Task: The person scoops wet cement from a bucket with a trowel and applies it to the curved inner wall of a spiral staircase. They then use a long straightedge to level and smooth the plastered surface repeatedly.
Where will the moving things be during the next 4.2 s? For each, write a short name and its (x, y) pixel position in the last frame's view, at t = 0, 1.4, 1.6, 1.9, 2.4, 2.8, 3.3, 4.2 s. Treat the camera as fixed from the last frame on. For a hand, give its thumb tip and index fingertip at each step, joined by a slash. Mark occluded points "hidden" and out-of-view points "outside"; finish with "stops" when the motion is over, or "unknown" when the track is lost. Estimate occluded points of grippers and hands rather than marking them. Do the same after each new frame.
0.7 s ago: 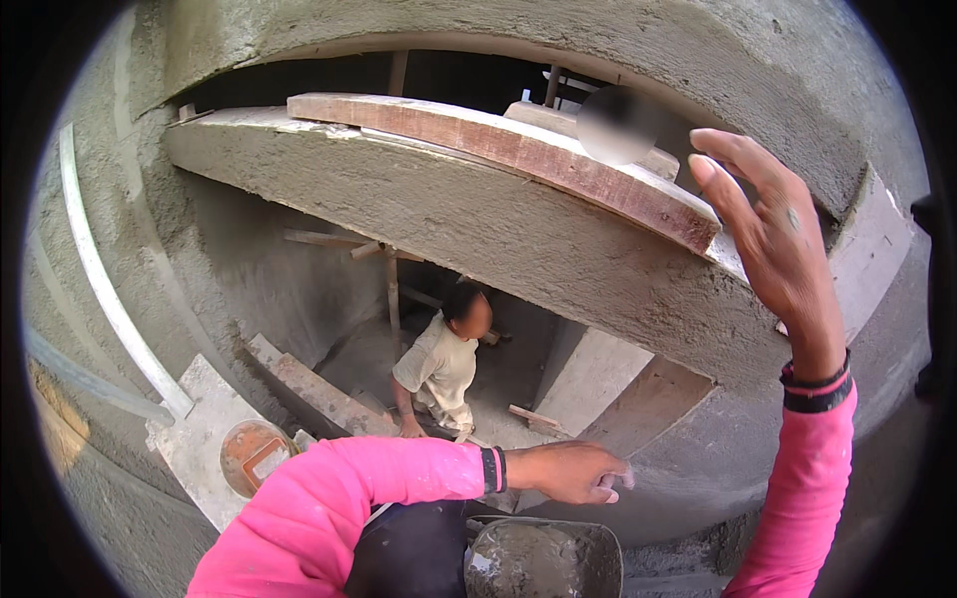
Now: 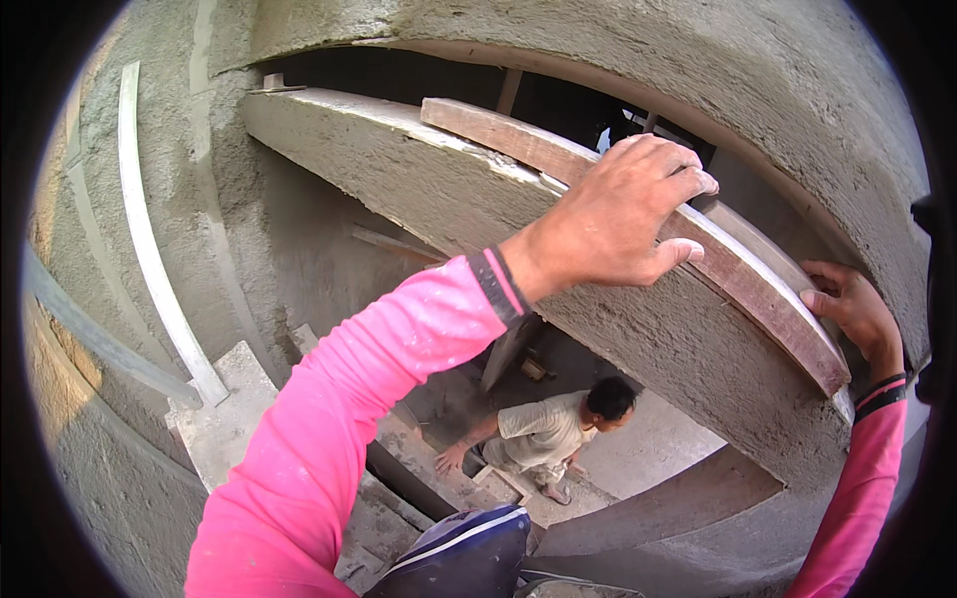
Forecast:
long wooden straightedge plank: (665, 220) hidden (803, 589) hidden outside outside outside (595, 93)
right hand: (803, 294)/(805, 271) outside/(687, 572) outside/(734, 571) unknown

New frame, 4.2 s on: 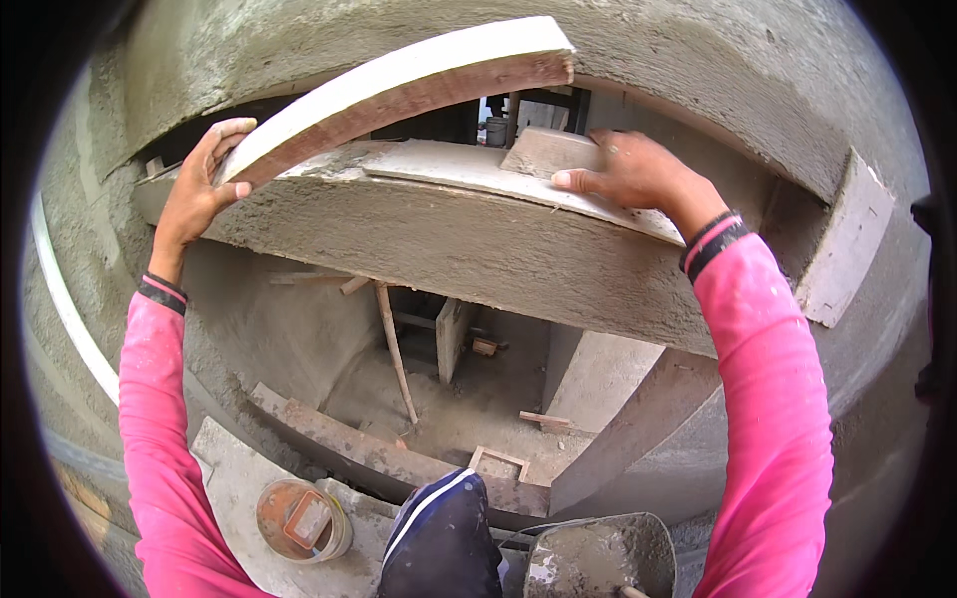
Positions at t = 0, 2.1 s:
long wooden straightedge plank: (381, 85) (536, 145)
left hand: (252, 194)/(252, 123) (479, 160)/(480, 104)

